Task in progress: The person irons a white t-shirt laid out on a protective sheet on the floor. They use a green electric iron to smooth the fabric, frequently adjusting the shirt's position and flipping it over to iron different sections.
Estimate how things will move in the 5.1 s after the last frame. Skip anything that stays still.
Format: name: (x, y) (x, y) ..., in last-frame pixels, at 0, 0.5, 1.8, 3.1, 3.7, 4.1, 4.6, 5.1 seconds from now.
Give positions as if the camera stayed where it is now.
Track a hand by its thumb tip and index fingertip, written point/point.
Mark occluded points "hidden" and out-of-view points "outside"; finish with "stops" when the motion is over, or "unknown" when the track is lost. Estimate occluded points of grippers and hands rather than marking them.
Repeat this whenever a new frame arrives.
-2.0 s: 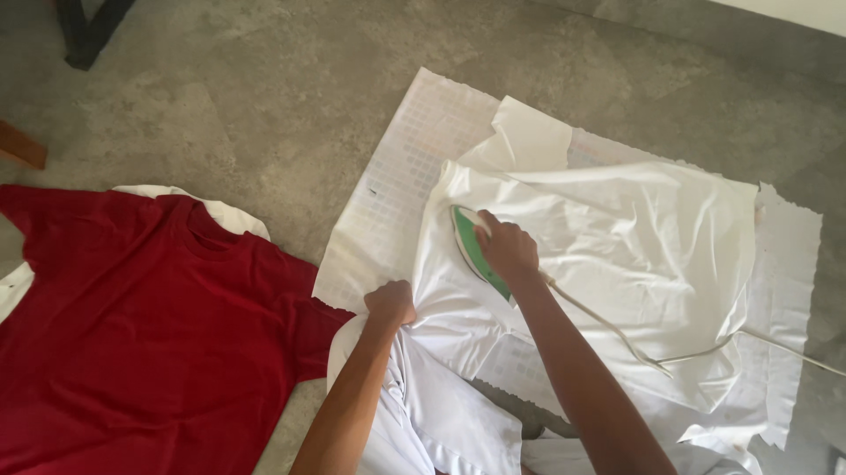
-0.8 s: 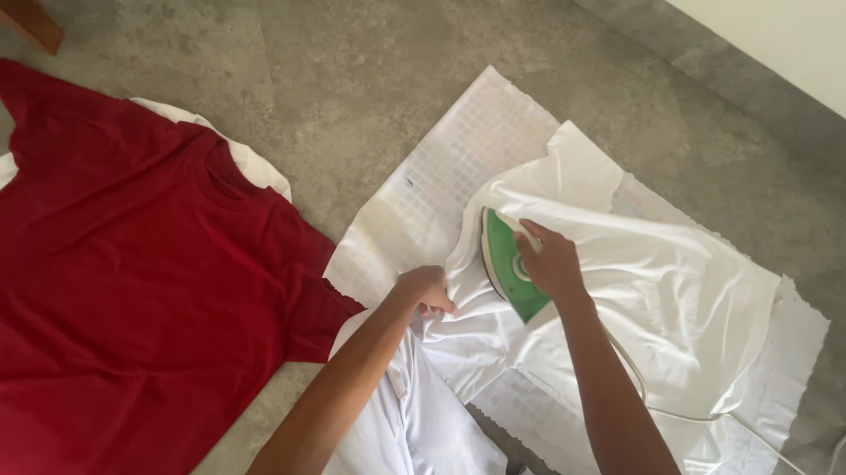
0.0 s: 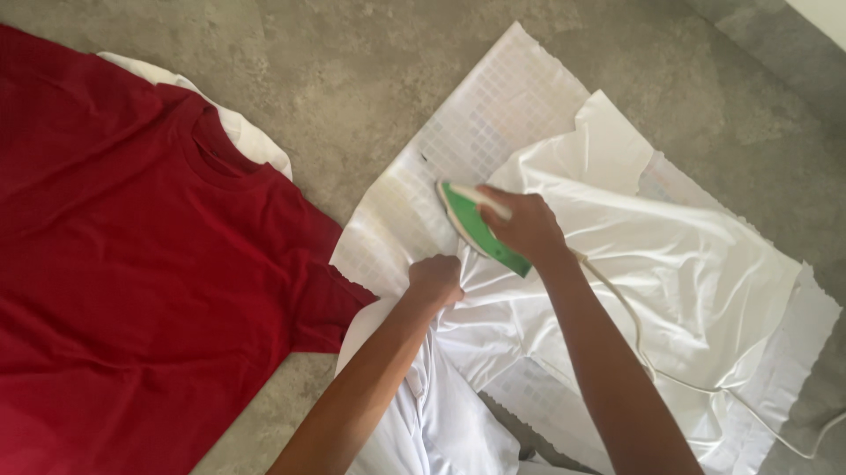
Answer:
green and white electric iron: (481, 227) (521, 192) outside outside (794, 439) (821, 422) (822, 410) (701, 370)
white t-shirt: (621, 277) (629, 289) (598, 302) (562, 302) (638, 315) (633, 313) (652, 323) (633, 313)
left hand: (457, 296)/(449, 283) (461, 285)/(447, 284) outside (562, 154)/(554, 141) (624, 440)/(650, 430) (709, 474)/(738, 456) outside (579, 391)/(587, 394)
right hand: (478, 208)/(479, 187) (532, 170)/(536, 152) outside outside (802, 431)/(796, 426) (833, 420)/(826, 414) (834, 409)/(833, 412) (700, 363)/(710, 364)

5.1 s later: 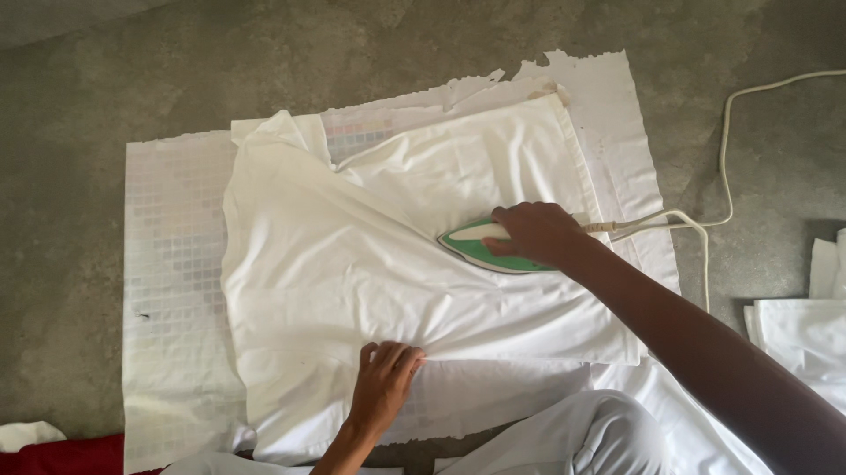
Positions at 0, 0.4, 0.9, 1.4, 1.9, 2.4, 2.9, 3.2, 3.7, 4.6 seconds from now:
green and white electric iron: (500, 247) (496, 232) (454, 266) (435, 254) (445, 221) (405, 234) (474, 256) (569, 214) (577, 178) (501, 210)
white t-shirt: (416, 251) (413, 267) (412, 266) (422, 261) (416, 269) (411, 272) (415, 263) (394, 258) (399, 251) (412, 267)
left hand: (419, 360)/(419, 361) (413, 405)/(414, 405) (419, 410)/(413, 404) (259, 311)/(233, 302) (244, 361)/(238, 369) (238, 359)/(234, 366) (236, 355)/(222, 363) (328, 342)/(318, 316) (613, 351)/(615, 336) (335, 214)/(333, 195)
right hand: (486, 245)/(508, 231) (483, 234)/(496, 212) (432, 284)/(470, 265) (397, 255)/(432, 241) (411, 201)/(454, 195) (370, 216)/(418, 210) (456, 261)/(486, 241) (548, 218)/(581, 199) (562, 175)/(599, 164) (486, 212)/(520, 198)

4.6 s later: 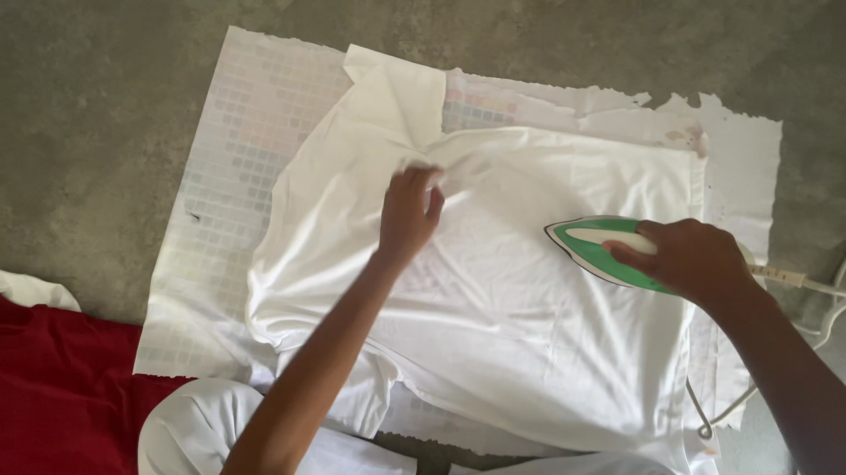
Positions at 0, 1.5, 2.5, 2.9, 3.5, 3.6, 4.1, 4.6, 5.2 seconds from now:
green and white electric iron: (621, 253) (568, 237) (575, 327) (507, 342) (392, 316) (387, 291) (409, 267) (513, 289) (599, 284)
white t-shirt: (482, 270) (486, 257) (484, 262) (473, 276) (468, 257) (465, 258) (468, 254) (480, 258) (480, 284)
left hand: (435, 190)/(441, 171) outside (321, 352)/(261, 326) (313, 355)/(296, 313) (313, 414)/(317, 413) (314, 408)/(314, 405) (330, 396)/(322, 392) (330, 393)/(318, 384) (318, 325)/(304, 244)
right hand: (610, 251)/(643, 246) (557, 244)/(594, 242) (572, 320)/(601, 329) (482, 324)/(517, 325) (362, 322)/(404, 303) (354, 282)/(407, 273) (375, 249)/(424, 246) (488, 268)/(528, 276) (584, 257)/(613, 267)

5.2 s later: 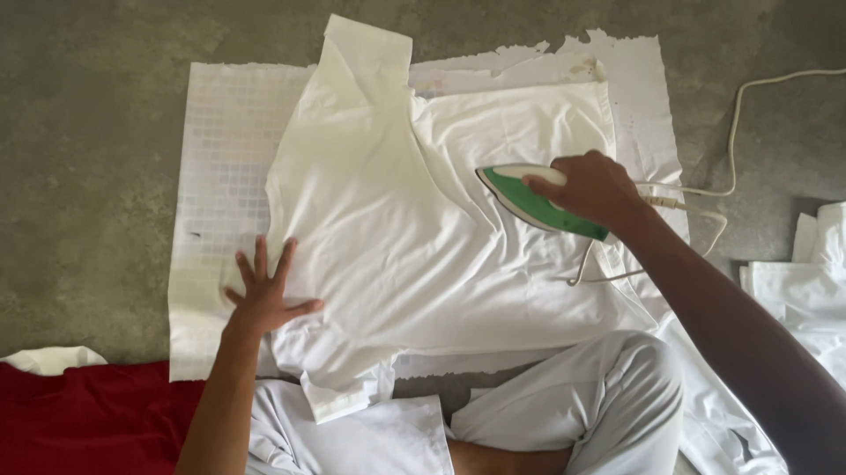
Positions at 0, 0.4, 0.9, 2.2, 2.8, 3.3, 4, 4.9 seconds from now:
green and white electric iron: (539, 201) (504, 230) (518, 199) (643, 193) (593, 224) (548, 248) (497, 265) (500, 259)
left hand: (322, 305)/(291, 241) (322, 312)/(283, 244) (325, 311)/(269, 248) (314, 313)/(255, 245) (575, 341)/(595, 333) (447, 312)/(371, 272) (463, 344)/(405, 305) (464, 367)/(427, 327)
right hand: (519, 180)/(548, 186) (484, 231)/(505, 222) (497, 173)/(527, 176) (619, 182)/(649, 189) (576, 219)/(591, 215) (523, 251)/(535, 234) (470, 264)/(494, 252) (482, 252)/(510, 249)

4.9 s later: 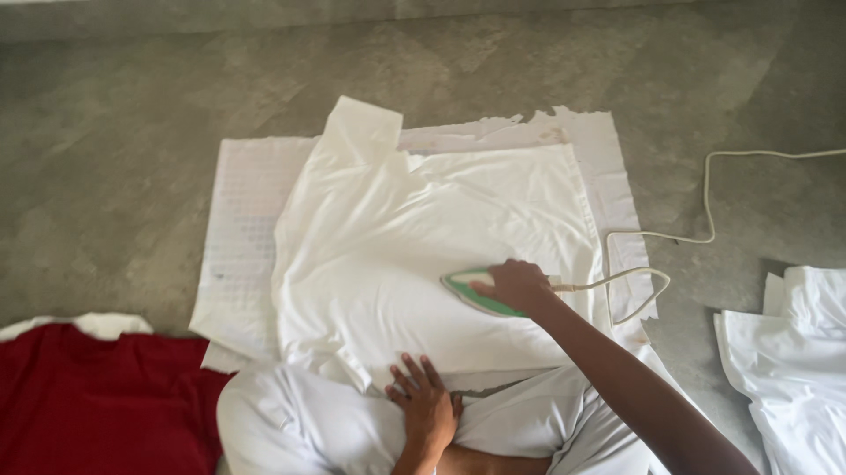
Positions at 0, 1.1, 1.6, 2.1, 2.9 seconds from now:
green and white electric iron: (486, 292) (605, 247) (811, 283) (761, 253) (742, 260)
left hand: (458, 398)/(423, 357) (442, 408)/(415, 361) unknown
right hand: (470, 284)/(495, 284) (605, 215)/(624, 234) outside/(827, 293) (755, 273)/(747, 268) (704, 323)/(747, 309)

